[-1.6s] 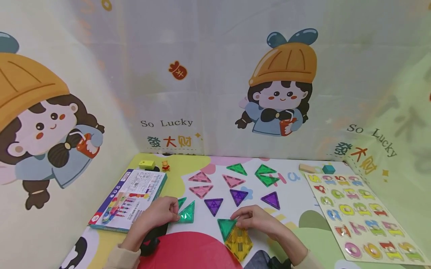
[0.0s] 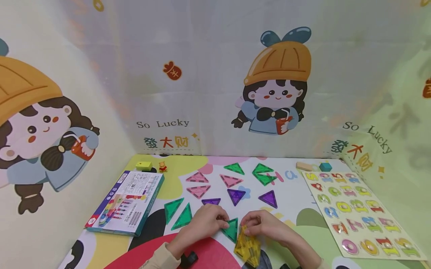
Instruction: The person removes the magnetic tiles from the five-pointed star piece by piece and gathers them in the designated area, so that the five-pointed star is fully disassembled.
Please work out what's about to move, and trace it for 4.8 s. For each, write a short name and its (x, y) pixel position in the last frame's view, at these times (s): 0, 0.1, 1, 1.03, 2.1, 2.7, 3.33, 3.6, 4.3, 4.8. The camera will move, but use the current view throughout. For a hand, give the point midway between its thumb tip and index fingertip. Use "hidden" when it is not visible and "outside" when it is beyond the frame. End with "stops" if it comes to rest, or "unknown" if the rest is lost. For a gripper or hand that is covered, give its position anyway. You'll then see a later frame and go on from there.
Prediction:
yellow triangular magnetic tile: (251, 249) (254, 250) (257, 236) (257, 236) (262, 245) (289, 220) (297, 202) stops
yellow triangular magnetic tile: (243, 249) (246, 250) (249, 236) (249, 236) (254, 247) (254, 245) (259, 239) (260, 237) (264, 237) (285, 218)
left hand: (229, 227) (228, 225) (253, 238) (254, 238) (257, 236) (257, 236) (261, 232) stops
right hand: (243, 231) (246, 233) (254, 219) (254, 219) (259, 232) (285, 210) (294, 199) (273, 223) (267, 239) (283, 216)

